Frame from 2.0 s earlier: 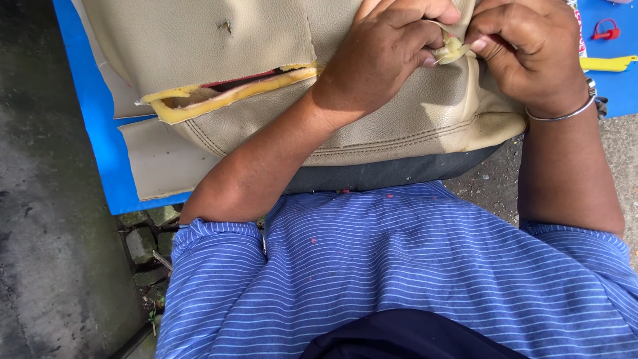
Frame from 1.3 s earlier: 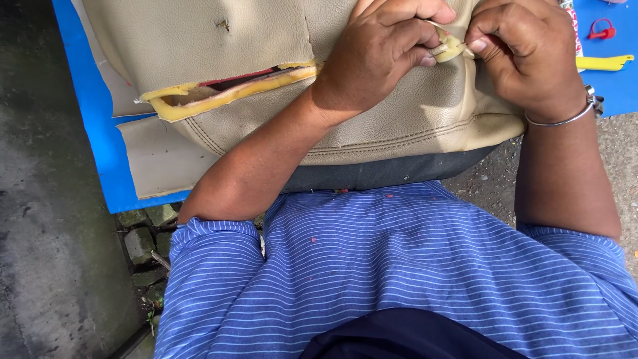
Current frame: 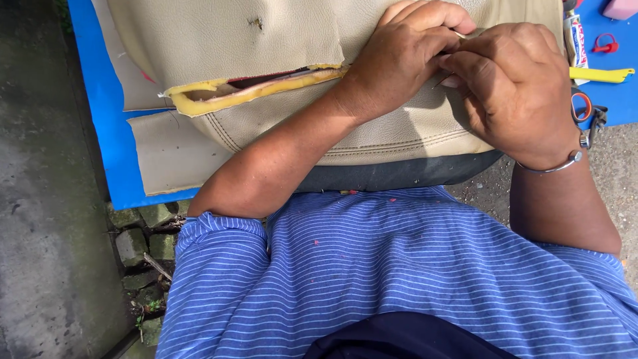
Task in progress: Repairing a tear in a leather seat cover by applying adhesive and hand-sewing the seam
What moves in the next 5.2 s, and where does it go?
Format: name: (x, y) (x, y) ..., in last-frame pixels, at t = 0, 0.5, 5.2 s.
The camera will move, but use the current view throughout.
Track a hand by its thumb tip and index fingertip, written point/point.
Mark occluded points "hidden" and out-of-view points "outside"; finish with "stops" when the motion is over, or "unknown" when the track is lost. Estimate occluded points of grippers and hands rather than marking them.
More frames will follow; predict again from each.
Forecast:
beige leather seat cover: (319, 72) (324, 71) (298, 70)
sewing needle with red thread: hidden (419, 111) (495, 42)
left hand: (462, 51)/(462, 55) (450, 60)/(453, 56) (427, 70)/(447, 27)
right hand: (452, 67)/(450, 59) (445, 111)/(417, 103) (547, 31)/(513, 25)

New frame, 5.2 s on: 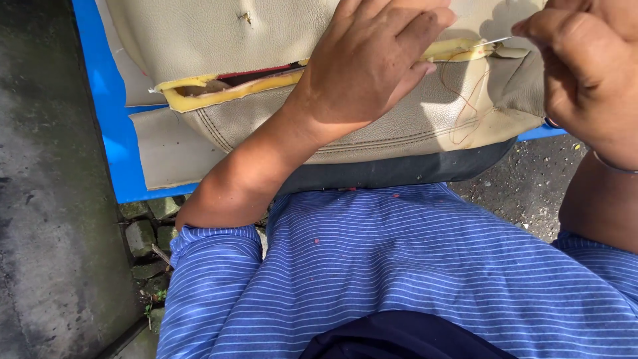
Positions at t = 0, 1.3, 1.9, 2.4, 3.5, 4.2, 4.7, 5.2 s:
sewing needle with red thread: (495, 41) (453, 32) (451, 40) (446, 41) hidden hidden (420, 65) (404, 76)
left hand: (426, 70)/(444, 27) (431, 44)/(426, 39) (409, 65)/(397, 57) (410, 47)/(395, 59) (409, 36)/(395, 50) (412, 45)/(396, 51) (407, 53)/(394, 60) (411, 49)/(399, 57)
right hand: (549, 30)/(514, 24) (497, 20)/(469, 31) (470, 22)/(472, 34) (483, 34)/(458, 30) unknown

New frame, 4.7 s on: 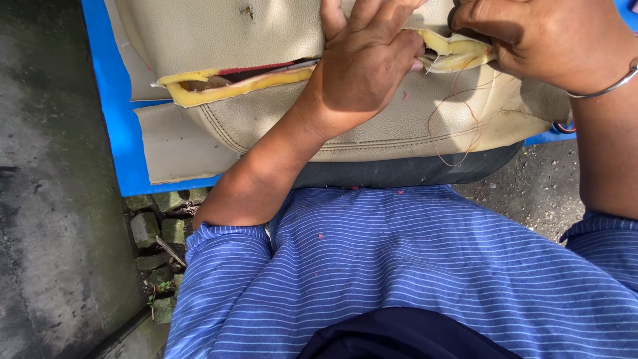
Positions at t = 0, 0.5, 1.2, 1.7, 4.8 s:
sewing needle with red thread: (433, 63) (417, 75) (400, 96) (390, 101) hidden
left hand: (421, 51)/(407, 58) (425, 47)/(412, 55) (426, 41)/(410, 50) (417, 38)/(411, 45) unknown
right hand: (509, 29)/(463, 25) (478, 37)/(451, 39) (417, 73)/(408, 76) (404, 83)/(398, 79) unknown

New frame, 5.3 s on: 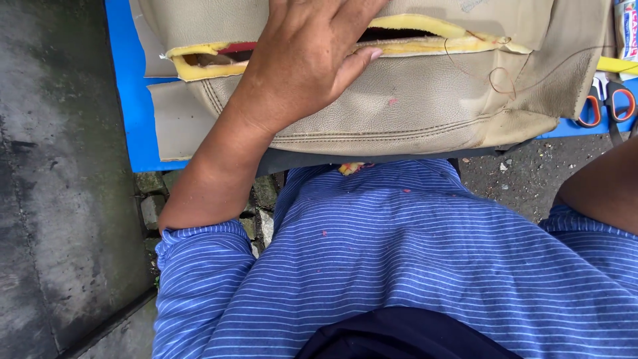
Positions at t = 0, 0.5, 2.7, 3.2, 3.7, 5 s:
sewing needle with red thread: hidden (452, 18) hidden (414, 28) (408, 32) (428, 12)

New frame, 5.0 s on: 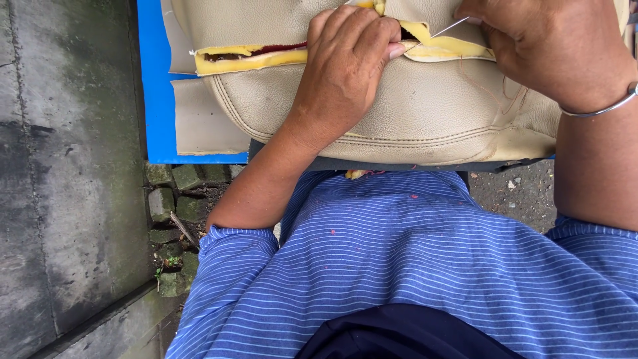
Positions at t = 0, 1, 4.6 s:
sewing needle with red thread: (449, 28) (400, 71) hidden
left hand: (404, 41)/(395, 44) (401, 54)/(393, 53) (348, 10)/(340, 14)
right hand: (486, 8)/(467, 10) (461, 24)/(430, 36) unknown

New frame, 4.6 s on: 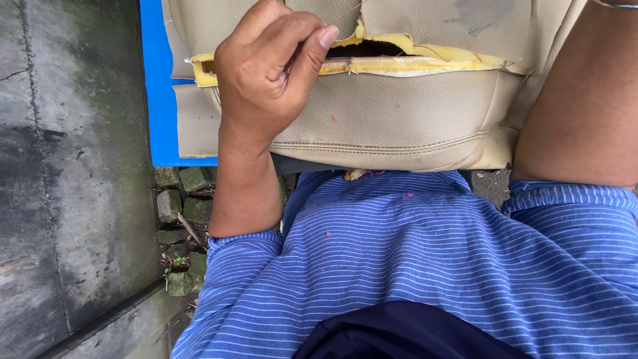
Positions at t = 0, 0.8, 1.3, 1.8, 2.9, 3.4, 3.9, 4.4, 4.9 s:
beige leather seat cover: (384, 90) (366, 91) (359, 94) (357, 93) (362, 99) (357, 95) (359, 95) (363, 93) (363, 92)
sewing needle with red thread: hidden hidden (426, 39) (408, 36) (387, 43) (407, 24) (408, 32) (401, 34) (380, 50)
left hand: (329, 28)/(323, 31) (349, 57)/(331, 9) (366, 41)/(363, 28) (356, 27)/(364, 28) (357, 89)/(347, 48) (362, 71)/(356, 56) (364, 65)/(360, 45) (368, 59)/(362, 41) (371, 62)/(363, 41)

